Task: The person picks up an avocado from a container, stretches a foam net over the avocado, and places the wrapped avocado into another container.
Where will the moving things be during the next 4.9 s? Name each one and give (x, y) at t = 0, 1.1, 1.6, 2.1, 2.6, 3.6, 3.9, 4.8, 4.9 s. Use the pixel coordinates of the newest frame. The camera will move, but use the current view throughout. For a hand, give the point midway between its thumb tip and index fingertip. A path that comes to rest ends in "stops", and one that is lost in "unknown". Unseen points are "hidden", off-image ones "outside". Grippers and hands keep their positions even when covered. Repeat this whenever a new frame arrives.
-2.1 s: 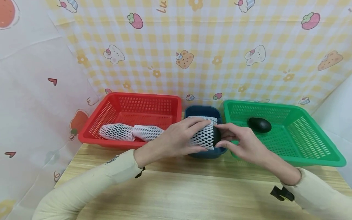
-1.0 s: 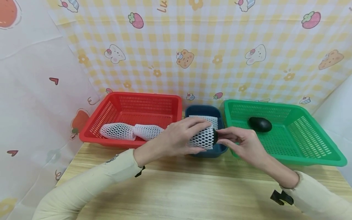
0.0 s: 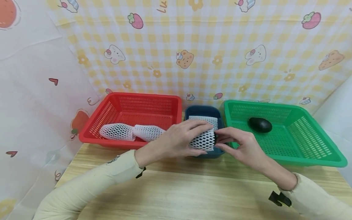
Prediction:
left hand: (208, 142) (209, 142) (209, 143) (211, 142) (212, 143) (215, 144) (210, 140) (197, 138) (197, 139)
right hand: (215, 141) (211, 139) (212, 140) (212, 139) (213, 140) (202, 140) (204, 137) stops

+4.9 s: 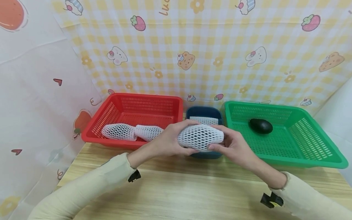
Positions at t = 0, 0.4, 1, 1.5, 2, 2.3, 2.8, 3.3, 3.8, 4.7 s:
dark avocado: (199, 137) (193, 133) (180, 126) (164, 115) (155, 109) (154, 109) (157, 112) (159, 116) (160, 114) (154, 120)
white foam net: (200, 137) (194, 133) (181, 126) (166, 115) (157, 109) (155, 109) (158, 112) (160, 116) (161, 114) (155, 119)
left hand: (197, 139) (191, 135) (177, 128) (161, 117) (152, 110) (150, 110) (152, 113) stops
right hand: (206, 138) (215, 140) (231, 145) (233, 149) (235, 153) stops

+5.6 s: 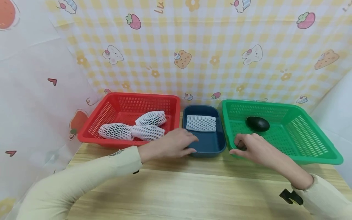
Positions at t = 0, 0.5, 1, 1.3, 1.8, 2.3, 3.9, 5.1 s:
dark avocado: (257, 123) (257, 123) (257, 123) (257, 123) (257, 123) (257, 123) (261, 123) (246, 115)
left hand: (194, 148) (193, 157) stops
right hand: (233, 151) (233, 152) (233, 151) (245, 136) (259, 121) (260, 117) (260, 122) (244, 117)

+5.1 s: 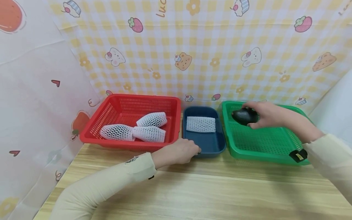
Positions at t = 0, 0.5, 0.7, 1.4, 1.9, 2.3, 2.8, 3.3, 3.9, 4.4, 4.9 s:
dark avocado: (245, 116) (232, 121) (228, 128) (217, 155) (215, 165) (213, 170) (213, 173) stops
left hand: (193, 158) (193, 159) (193, 159) (194, 158) (194, 159) (194, 158) (194, 158) (194, 157) (205, 146) (213, 128) (212, 121)
right hand: (243, 118) (231, 124) (226, 130) (216, 157) (214, 167) (212, 172) (212, 174) (212, 176) stops

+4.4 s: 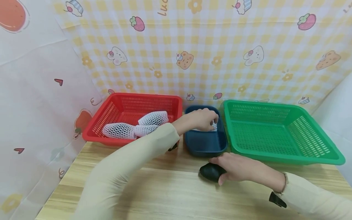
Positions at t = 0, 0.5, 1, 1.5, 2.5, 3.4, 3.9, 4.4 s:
white foam net: (206, 127) (206, 127) (206, 127) (206, 125) (207, 123) (207, 124) (197, 125) (192, 143)
left hand: (215, 127) (214, 120) (212, 120) (212, 121) (209, 118) (212, 119) (204, 122) (198, 140)

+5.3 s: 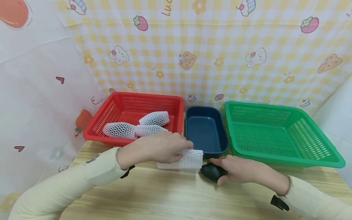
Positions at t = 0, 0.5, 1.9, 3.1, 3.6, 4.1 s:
white foam net: (181, 159) (181, 153) (197, 147) (191, 141) stops
left hand: (184, 158) (183, 151) (188, 145) (171, 128) (172, 131) (173, 132)
right hand: (211, 174) (212, 172) (215, 150) (210, 162) (212, 176) (211, 176)

